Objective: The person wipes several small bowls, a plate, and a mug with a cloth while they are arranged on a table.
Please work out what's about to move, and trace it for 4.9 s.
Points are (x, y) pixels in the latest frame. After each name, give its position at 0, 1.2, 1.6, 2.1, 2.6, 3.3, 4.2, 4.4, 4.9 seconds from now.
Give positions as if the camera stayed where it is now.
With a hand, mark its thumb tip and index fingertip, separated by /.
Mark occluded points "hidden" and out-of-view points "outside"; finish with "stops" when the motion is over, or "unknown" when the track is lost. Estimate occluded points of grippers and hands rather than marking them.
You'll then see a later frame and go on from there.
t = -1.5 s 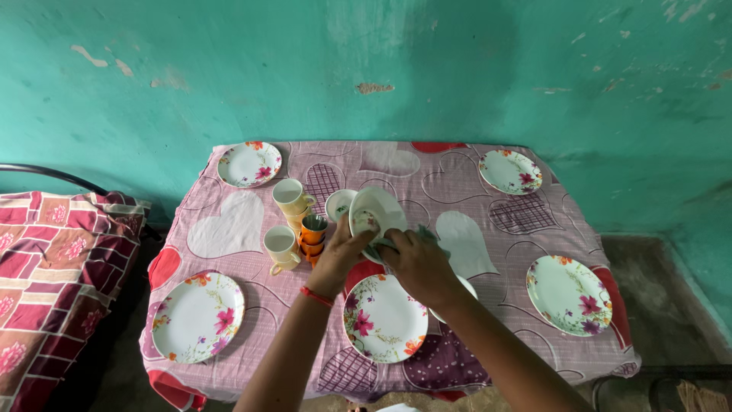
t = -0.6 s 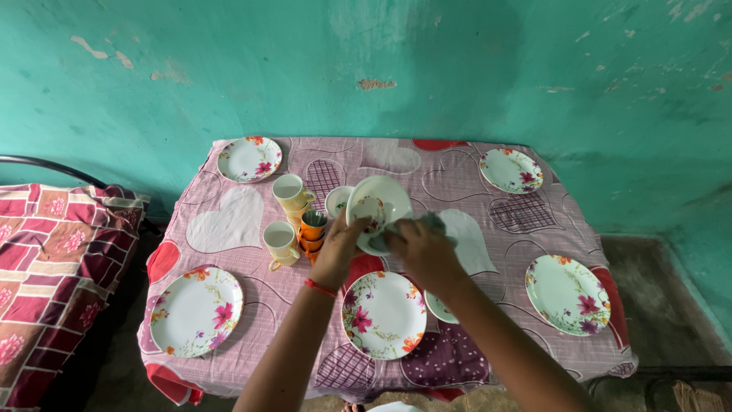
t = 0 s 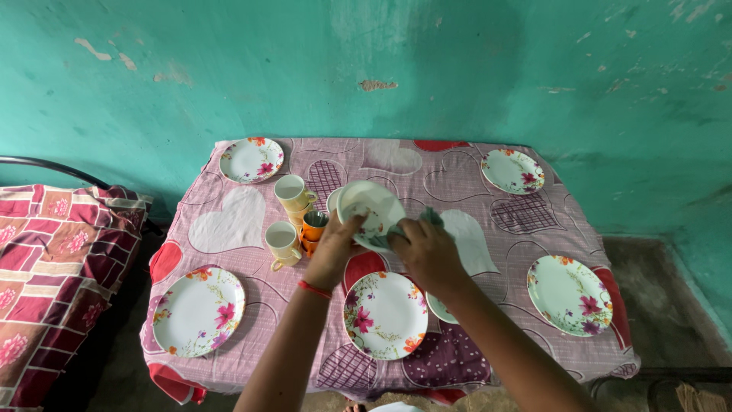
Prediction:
small white floral bowl: (371, 212) (381, 215) (385, 217) (381, 218) (384, 224) (386, 216) (389, 229) (383, 231) (372, 241)
gray-green cloth: (416, 227) (424, 232) (423, 232) (408, 235) (411, 242) (408, 239) (397, 287) (386, 257) (398, 263)
left hand: (359, 215)/(362, 203) (372, 229)/(370, 212) (373, 234)/(370, 214) (374, 234)/(369, 211) (374, 234)/(376, 216) (377, 232)/(374, 211) (367, 227)/(373, 222) (369, 231)/(368, 222) (349, 225)/(360, 223)
right hand: (396, 249)/(393, 238) (397, 259)/(400, 250) (401, 262)/(399, 250) (385, 262)/(391, 253) (391, 268)/(391, 258) (383, 264)/(383, 253) (380, 276)/(382, 269) (396, 254)/(388, 235) (397, 277)/(393, 265)

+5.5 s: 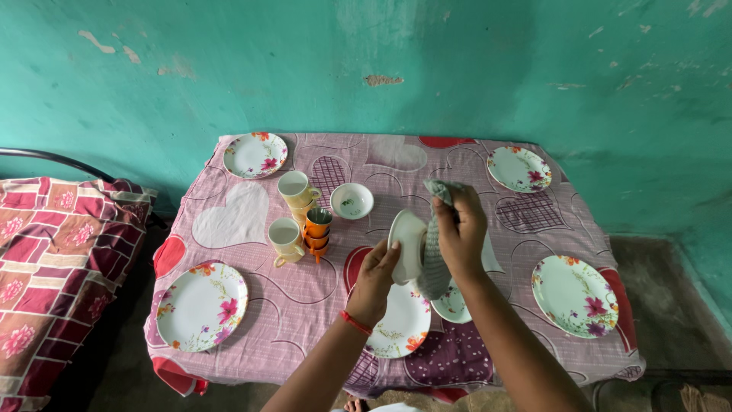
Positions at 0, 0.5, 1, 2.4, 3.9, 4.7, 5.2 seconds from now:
small white floral bowl: (407, 246) (384, 264) (376, 245) (403, 231) (424, 198) stops
small white floral bowl: (454, 299) (454, 299) (454, 299) (454, 299) (454, 299) (452, 299) (416, 255)
gray-green cloth: (436, 243) (391, 244) (387, 233) (436, 277) (443, 238) (472, 250) (465, 241)
left hand: (395, 245)/(411, 242) (372, 250)/(387, 244) (362, 238)/(374, 229) (396, 266)/(404, 259) (420, 234)/(421, 224) (435, 291)/(430, 283) (405, 259)/(394, 259)
right hand: (436, 202)/(435, 194) (384, 272)/(390, 239) (386, 258)/(389, 227) (435, 255)/(434, 255) (437, 221)/(443, 224) (479, 239)/(483, 239) (467, 235)/(471, 231)

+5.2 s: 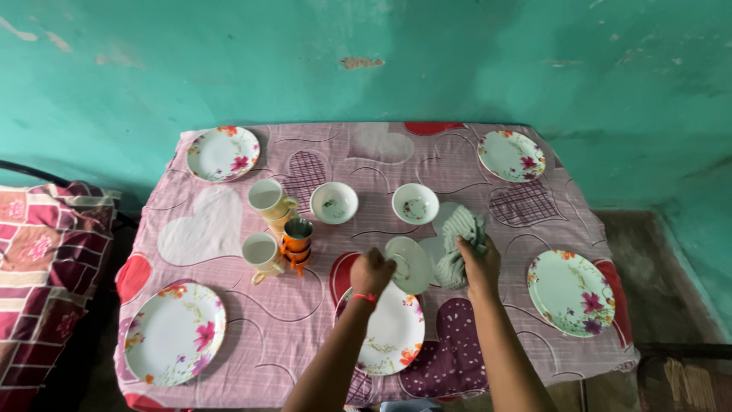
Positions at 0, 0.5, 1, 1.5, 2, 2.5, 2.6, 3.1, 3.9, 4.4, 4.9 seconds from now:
small white floral bowl: (407, 264) (369, 248) (360, 232) (358, 232) (361, 241) (356, 214) (358, 208) (348, 202) (345, 214) (355, 208) (360, 209)
gray-green cloth: (457, 244) (367, 259) (363, 247) (357, 255) (371, 249) (372, 222) (373, 213) (364, 203) (360, 220) (372, 212) (374, 212)
left hand: (394, 264)/(382, 264) (349, 248)/(348, 234) (352, 228)/(347, 208) (352, 229)/(352, 215) (349, 228)/(357, 223) (345, 206)/(352, 204) (354, 204)/(354, 200) (337, 195)/(341, 193) (335, 206)/(341, 200) (344, 203)/(349, 199) (344, 209)/(345, 195)
right hand: (459, 238)/(463, 232) (375, 258)/(380, 235) (361, 271)/(362, 258) (354, 277)/(353, 257) (371, 278)/(368, 263) (379, 254)/(373, 241) (375, 244)/(368, 230) (367, 229)/(363, 223) (356, 245)/(355, 237) (374, 237)/(371, 232) (374, 236)/(374, 234)

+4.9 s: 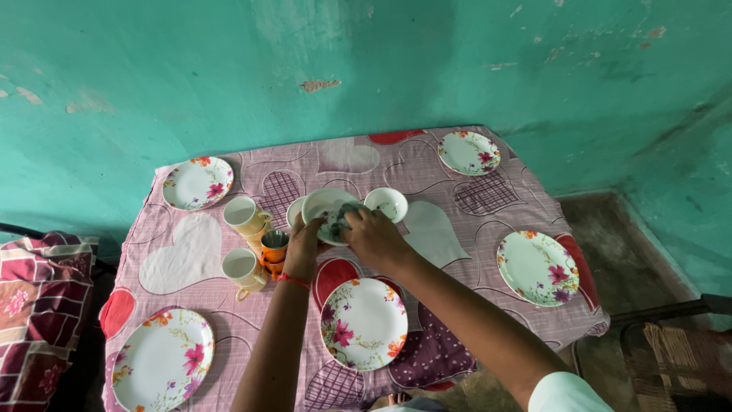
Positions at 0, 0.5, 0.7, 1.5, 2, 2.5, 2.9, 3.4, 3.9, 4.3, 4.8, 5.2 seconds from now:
small white floral bowl: (332, 215) (337, 209) (329, 218) (331, 216) (342, 227) (335, 224) (341, 234) (340, 237) (328, 225) (318, 209) (317, 203) (311, 211)
gray-green cloth: (345, 217) (344, 217) (344, 217) (344, 224) (349, 233) (349, 229) (352, 231) (356, 231) (341, 225) (332, 215) (332, 211) (325, 219)
left hand: (319, 219)/(319, 207) (325, 211)/(322, 206) (313, 213)/(321, 210) (320, 221)/(318, 216) (328, 225)/(330, 221) (323, 225)/(326, 220) (318, 227)/(334, 227) (326, 237)/(335, 239) (311, 222)/(322, 220) (308, 217)/(307, 206) (312, 210)/(309, 203) (300, 213)/(303, 205)
right hand: (349, 239)/(348, 238) (344, 238)/(339, 234) (352, 245)/(345, 238) (341, 249)/(333, 242) (349, 260)/(337, 244) (351, 257)/(340, 247) (358, 260)/(353, 250) (362, 256)/(356, 251) (348, 253)/(341, 245) (333, 243)/(324, 236) (331, 235)/(325, 228) (330, 242)/(321, 236)

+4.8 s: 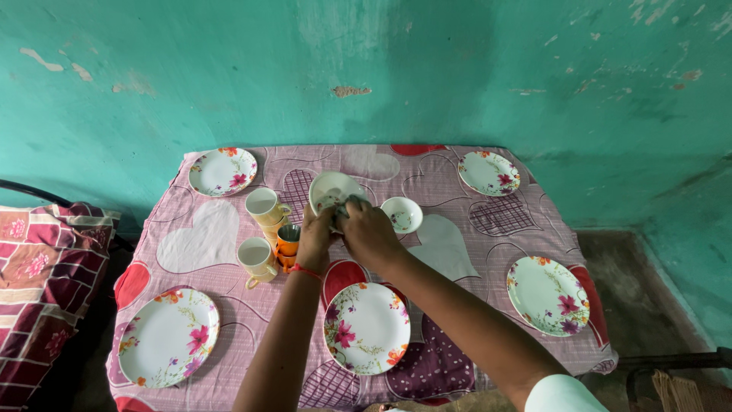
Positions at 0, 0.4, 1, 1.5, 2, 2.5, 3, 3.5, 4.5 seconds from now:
small white floral bowl: (336, 200) (329, 207) (344, 213) (349, 215) (356, 219) (348, 217) (352, 227) (362, 227) (349, 225)
gray-green cloth: (350, 209) (342, 216) (357, 219) (363, 219) (367, 225) (365, 222) (369, 225) (371, 231) (360, 234)
left hand: (330, 207)/(328, 200) (319, 208)/(321, 201) (335, 226)/(335, 210) (340, 225)/(345, 213) (338, 224)/(348, 215) (341, 237)/(342, 219) (337, 228)/(338, 217) (351, 226)/(350, 221) (350, 216)/(330, 198)
right hand: (346, 232)/(341, 225) (344, 239)/(336, 232) (343, 249)/(341, 238) (359, 250)/(353, 241) (362, 258)/(356, 246) (362, 255)/(356, 244) (369, 253)/(363, 247) (367, 264)/(362, 239) (369, 255)/(363, 246)

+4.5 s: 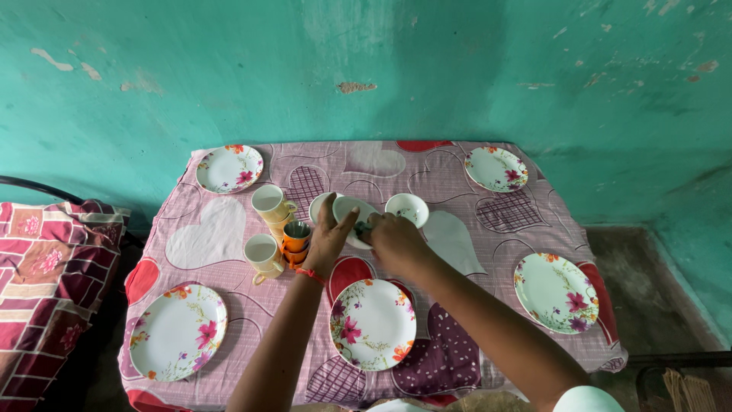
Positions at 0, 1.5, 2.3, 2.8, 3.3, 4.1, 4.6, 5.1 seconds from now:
small white floral bowl: (355, 221) (347, 175) (357, 187) (374, 195) (368, 214) (360, 207) (363, 211) (355, 209)
gray-green cloth: (365, 230) (383, 185) (385, 217) (402, 210) (377, 194) (367, 196) (390, 205) (372, 200)
left hand: (355, 212)/(335, 194) (321, 170)/(331, 170) (372, 195)/(369, 186) (359, 196)/(371, 191) (352, 207)/(365, 202) (339, 203)/(350, 195) stops
right hand: (374, 251)/(368, 242) (372, 163)/(373, 161) (386, 185)/(377, 193) (396, 191)/(394, 183) (372, 207)/(368, 185) (364, 229)/(353, 204) (382, 192)/(382, 176) (364, 230)/(357, 202)

